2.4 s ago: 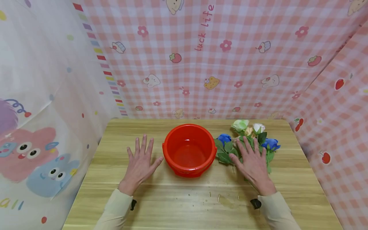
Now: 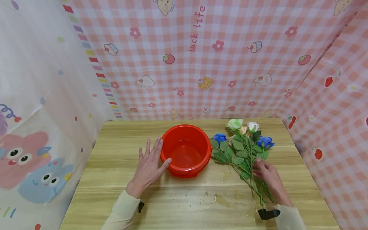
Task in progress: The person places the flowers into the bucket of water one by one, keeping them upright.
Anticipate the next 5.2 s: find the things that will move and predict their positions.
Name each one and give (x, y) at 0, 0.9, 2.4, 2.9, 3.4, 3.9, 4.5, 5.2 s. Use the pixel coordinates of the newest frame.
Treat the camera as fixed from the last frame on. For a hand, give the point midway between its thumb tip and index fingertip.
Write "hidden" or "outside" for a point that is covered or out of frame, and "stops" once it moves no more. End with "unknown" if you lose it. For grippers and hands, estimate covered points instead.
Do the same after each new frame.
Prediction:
white rose: (251, 146) (248, 141) (233, 112) (219, 105) (201, 106) (188, 114) (183, 121) (179, 124)
right hand: (252, 158) (243, 156) (225, 131) (213, 125) (198, 125) (186, 129) (181, 135) (178, 140)

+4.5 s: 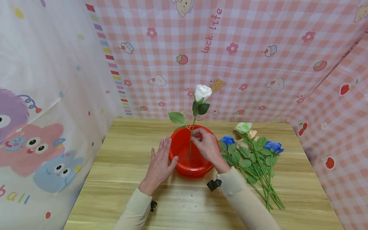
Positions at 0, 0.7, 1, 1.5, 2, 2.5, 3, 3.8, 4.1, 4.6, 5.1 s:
white rose: (194, 121) (189, 124) (188, 125) (187, 126) (189, 130) stops
right hand: (191, 136) (186, 140) (186, 142) (186, 143) (190, 142) (204, 139) (228, 141) (252, 151) (253, 156) (253, 160) (246, 168)

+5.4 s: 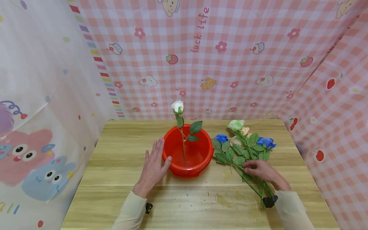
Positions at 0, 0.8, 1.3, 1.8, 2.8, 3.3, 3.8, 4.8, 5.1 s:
orange rose: hidden (233, 153) (233, 148) (234, 141) (230, 128) (226, 118) (221, 108) (206, 104) (201, 107)
right hand: (239, 167) (242, 165) (244, 159) (245, 153) (237, 142) (230, 137) (223, 131) (205, 128) (200, 130)

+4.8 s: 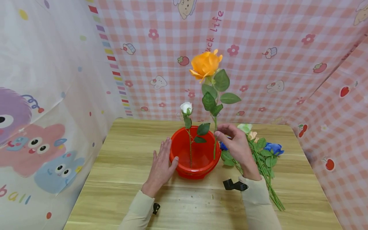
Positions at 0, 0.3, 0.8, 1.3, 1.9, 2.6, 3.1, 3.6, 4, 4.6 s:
orange rose: (216, 107) (211, 109) (203, 116) (196, 122) (188, 125) (183, 128) (180, 131) stops
right hand: (214, 130) (209, 132) (202, 138) (197, 141) (190, 143) (189, 144) (188, 147) (190, 143) (198, 140) (215, 139)

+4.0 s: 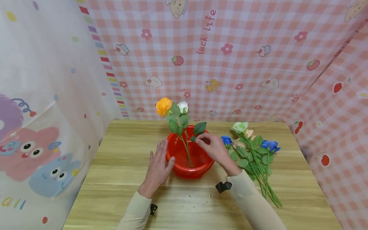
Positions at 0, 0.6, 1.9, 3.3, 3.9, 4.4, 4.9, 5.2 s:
blue rose: (234, 158) (234, 158) (234, 158) (234, 158) (232, 164) (232, 161) (235, 154) (235, 148)
right hand: (194, 140) (211, 138) (237, 151) (237, 168) (236, 171) (237, 169) (238, 163) (240, 157)

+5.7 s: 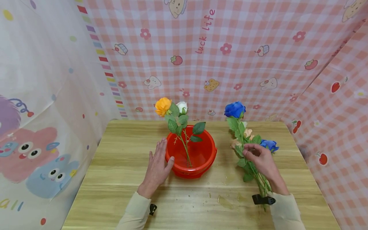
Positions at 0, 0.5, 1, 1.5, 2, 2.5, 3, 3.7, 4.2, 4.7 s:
blue rose: (240, 137) (241, 129) (239, 123) (234, 116) (225, 111) (213, 114) (207, 121) (201, 126) (194, 127) (189, 128)
right hand: (239, 147) (238, 141) (235, 136) (229, 130) (219, 124) (208, 127) (202, 130) (196, 134) (191, 135) (188, 136)

